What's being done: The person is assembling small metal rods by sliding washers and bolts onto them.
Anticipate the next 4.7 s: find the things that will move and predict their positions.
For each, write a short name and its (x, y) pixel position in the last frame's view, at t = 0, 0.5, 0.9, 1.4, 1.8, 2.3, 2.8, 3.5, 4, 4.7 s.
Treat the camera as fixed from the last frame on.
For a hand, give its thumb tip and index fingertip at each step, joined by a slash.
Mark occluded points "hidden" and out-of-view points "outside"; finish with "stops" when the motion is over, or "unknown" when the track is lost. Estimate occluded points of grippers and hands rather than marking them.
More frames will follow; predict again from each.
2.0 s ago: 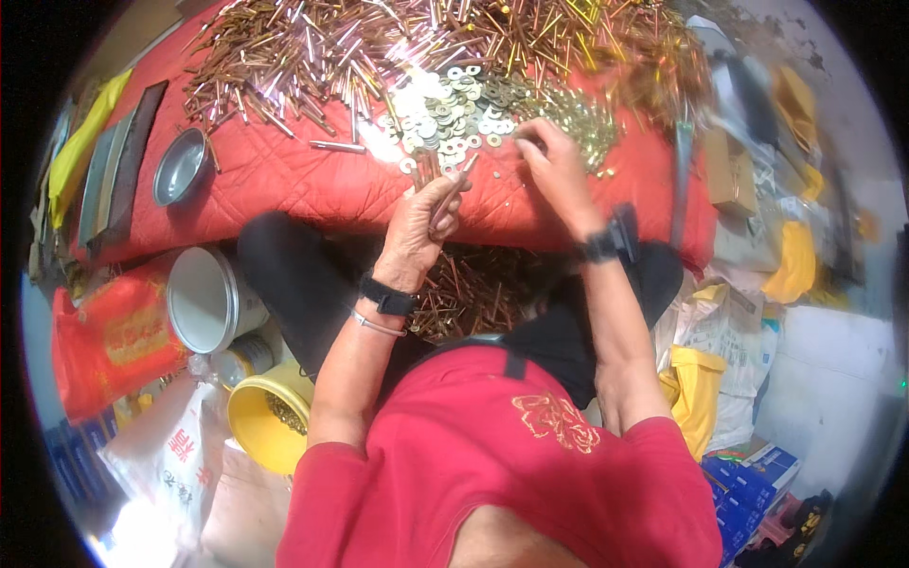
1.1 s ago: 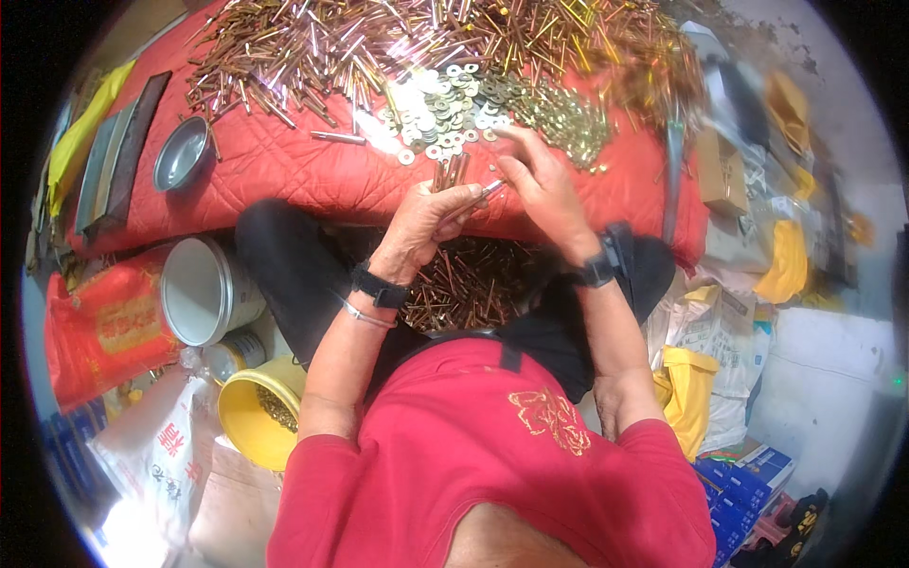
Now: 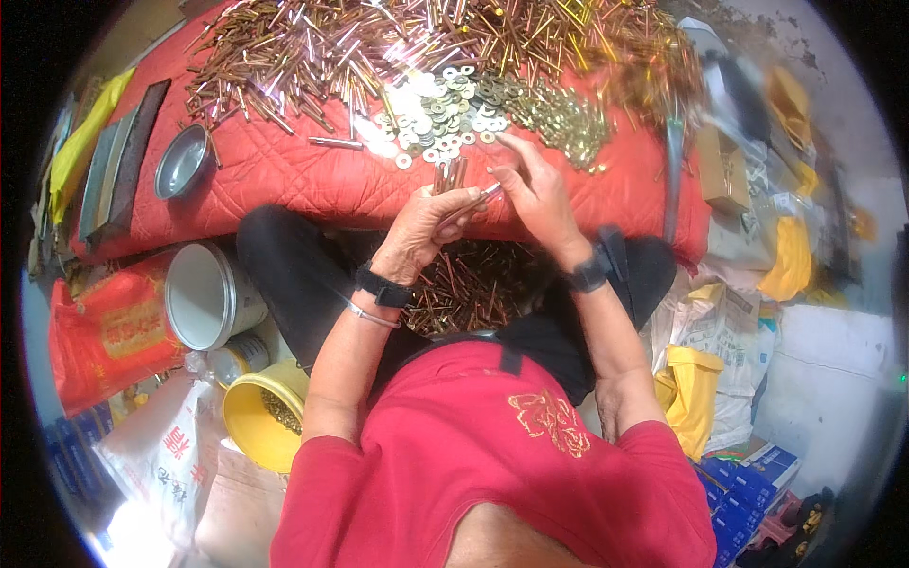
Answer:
bunch of copper rods: (449, 175) (446, 173) hidden hidden hidden (403, 147) (415, 202) (431, 192) (444, 184) hidden
copper metal rod: hidden hidden hidden hidden hidden (412, 175) (432, 184) (447, 181) (475, 214) (460, 167)
left hand: (474, 193)/(476, 202) (467, 186)/(473, 197) (491, 220)/(484, 219) (423, 146)/(424, 147) (430, 125)/(437, 107) (409, 144)/(423, 148) (416, 161)/(433, 158) (439, 173)/(460, 183) (461, 206)/(460, 212) (444, 142)/(464, 149)
right hand: (497, 169)/(499, 136) (502, 172)/(496, 147) (493, 197)/(482, 194) (551, 85)/(532, 74) (539, 86)/(527, 80) (508, 156)/(505, 138) (504, 139)/(505, 136) (507, 159)/(497, 148) (506, 215)/(492, 208) (523, 124)/(529, 120)

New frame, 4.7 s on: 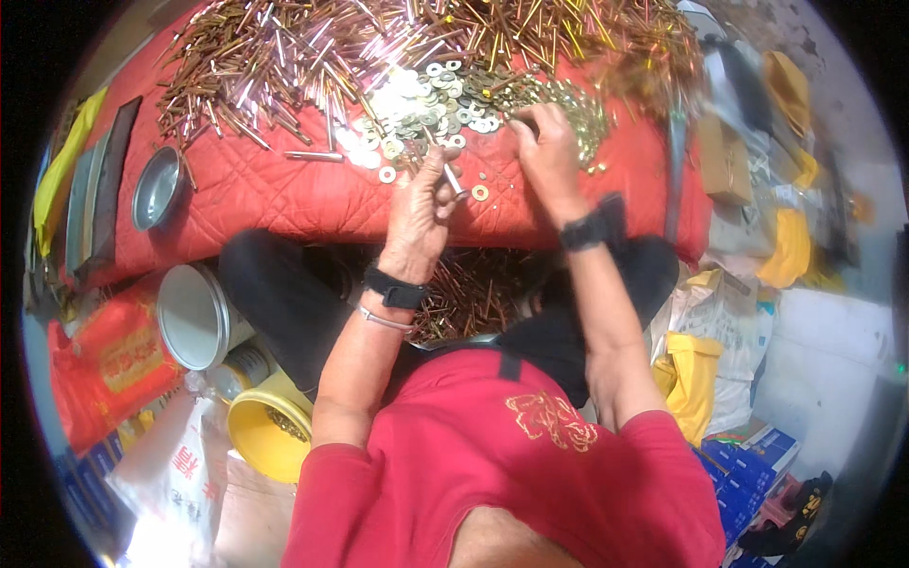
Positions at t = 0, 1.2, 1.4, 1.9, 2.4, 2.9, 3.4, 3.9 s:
copper metal rod: (450, 175) (474, 211) (480, 214) (478, 206) (483, 212) (476, 212) stops
left hand: (431, 149)/(453, 154) (467, 208)/(478, 232) (471, 213)/(478, 236) (467, 204)/(469, 227) (472, 207)/(474, 232) (470, 211)/(473, 235) stops
right hand: (517, 123)/(523, 118) (503, 191)/(497, 185) (503, 193)/(507, 200) (509, 181)/(505, 187) (502, 182)/(491, 161) (496, 186)/(491, 146) (492, 189)/(487, 156) (485, 193)/(478, 164)

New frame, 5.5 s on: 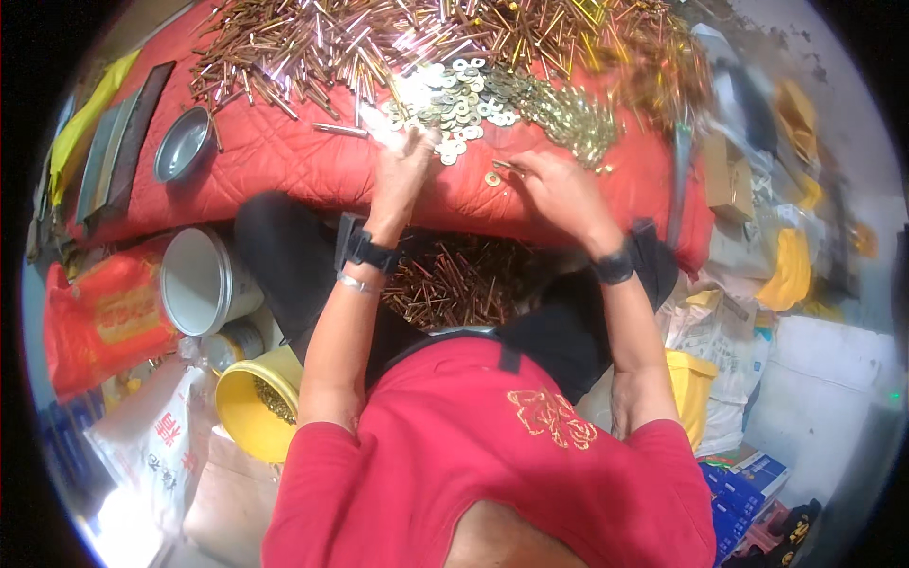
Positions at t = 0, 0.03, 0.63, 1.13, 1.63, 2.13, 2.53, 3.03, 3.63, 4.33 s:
bunch of copper rods: hidden hidden (419, 208) (430, 210) (438, 211) (437, 214) (441, 208) (447, 200) (455, 188) (456, 192)
copper metal rod: hidden hidden (434, 182) (450, 172) (459, 177) (450, 188) (453, 153) (462, 133) (495, 204) (494, 208)
thin brass bolt: (504, 166) (501, 167) (499, 175) (496, 184) (483, 188) hidden hidden hidden hidden hidden
flat metal washer: (493, 179) (493, 179) (492, 179) (492, 180) (474, 192) (460, 203) hidden hidden hidden hidden
left hand: (431, 137)/(434, 138) (425, 140)/(432, 145) (422, 160)/(437, 156) (431, 162)/(450, 155) (437, 161)/(452, 157) (434, 169)/(448, 172) (448, 141)/(454, 134) (457, 140)/(466, 143) (487, 202)/(491, 213) (488, 205)/(491, 214)
right hand: (530, 172)/(518, 160) (528, 177)/(516, 164) (485, 164)/(481, 159) (510, 191)/(505, 174) (498, 188)/(496, 176) (525, 113)/(524, 109) (526, 111)/(525, 107) (526, 145)/(524, 145) (519, 182)/(516, 188) (511, 175)/(505, 142)

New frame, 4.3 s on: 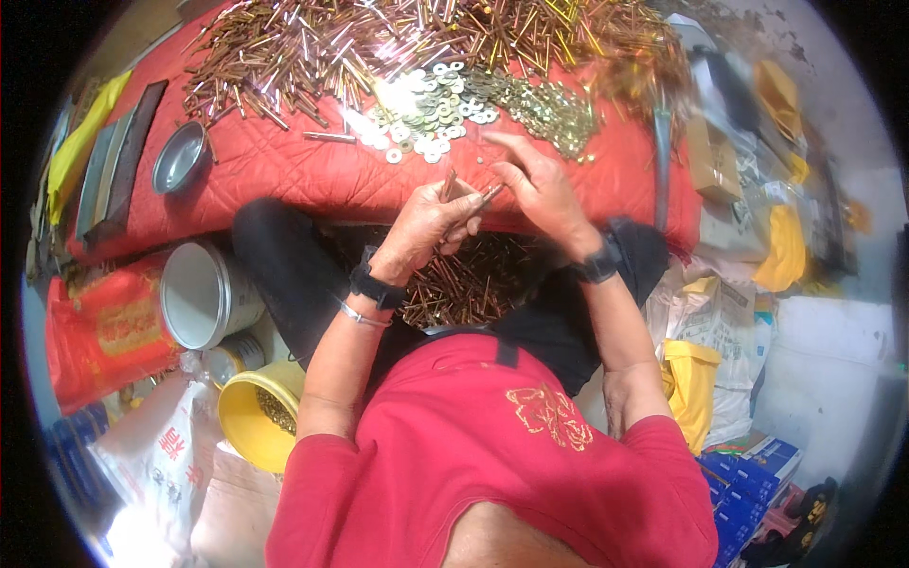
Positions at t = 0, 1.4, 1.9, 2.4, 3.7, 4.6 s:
left hand: (478, 195)/(482, 205) (475, 198)/(480, 210) (443, 163)/(447, 148) (485, 175)/(493, 157) (432, 152)/(443, 154) (420, 157)/(422, 149)
right hand: (498, 166)/(492, 136) (496, 167)/(481, 161) (505, 60)/(511, 59) (535, 86)/(528, 81) (501, 164)/(501, 167) (494, 175)/(483, 161)

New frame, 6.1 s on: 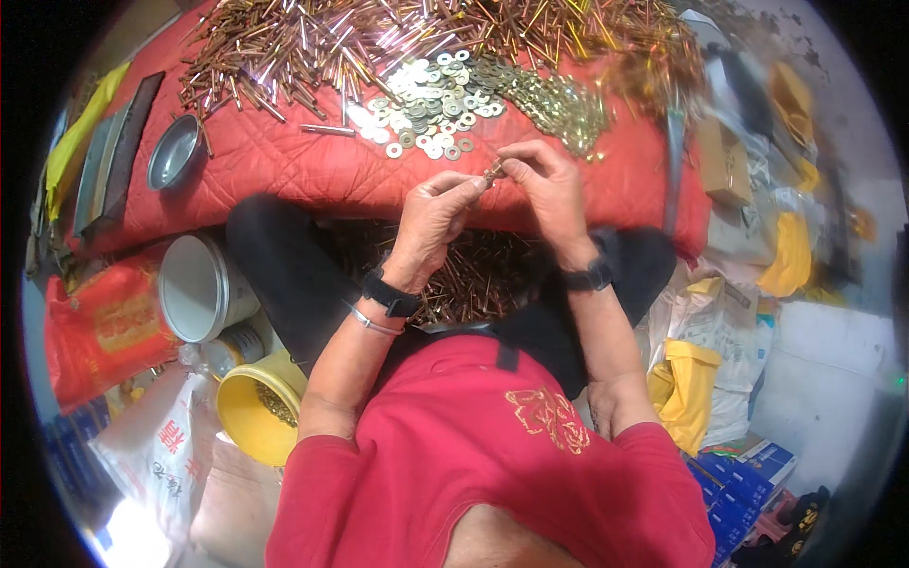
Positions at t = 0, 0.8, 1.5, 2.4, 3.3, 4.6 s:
copper metal rod: (487, 176) (497, 189) (498, 190) (491, 191) (488, 198) hidden
left hand: (478, 182)/(480, 186) (494, 194)/(494, 198) (490, 189)/(489, 195) (483, 191)/(484, 197) (478, 195)/(478, 203) (425, 142)/(423, 134)
right hand: (507, 164)/(501, 155) (516, 178)/(520, 182) (511, 166)/(513, 132) (504, 169)/(502, 139) (489, 177)/(478, 152) (523, 150)/(518, 143)

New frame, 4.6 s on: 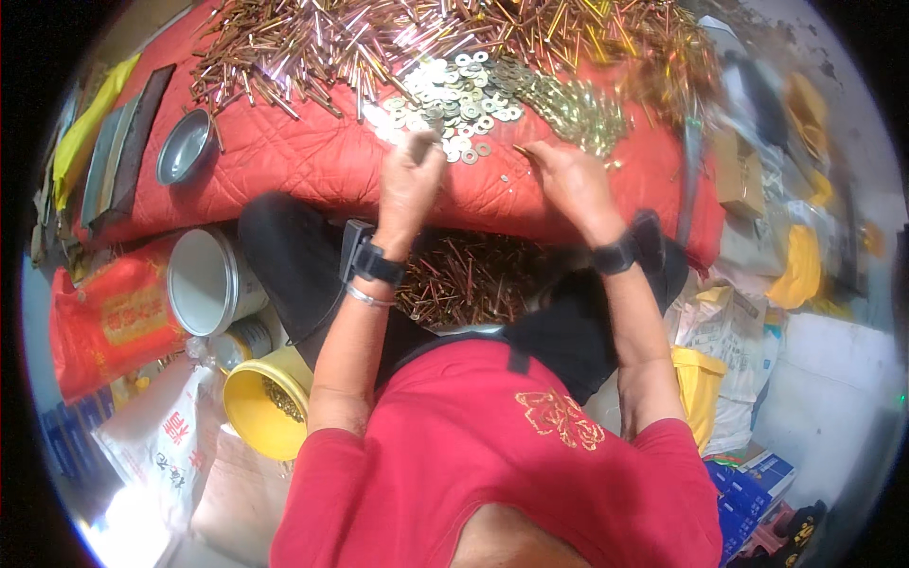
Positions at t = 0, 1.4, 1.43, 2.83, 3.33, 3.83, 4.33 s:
copper metal rod: hidden (486, 178) (489, 182) (492, 173) (509, 194) stops
thin brass bolt: (523, 151) (514, 180) (517, 185) hidden hidden hidden hidden
left hand: (441, 146)/(439, 136) (461, 175)/(465, 175) (464, 177)/(468, 177) (481, 177)/(488, 190) (500, 197)/(499, 210) stops
right hand: (540, 156)/(534, 149) (527, 185)/(513, 172) (528, 190)/(513, 178) (528, 155)/(521, 150) (526, 180)/(527, 185) (521, 169)/(516, 142) (519, 171)/(511, 147)

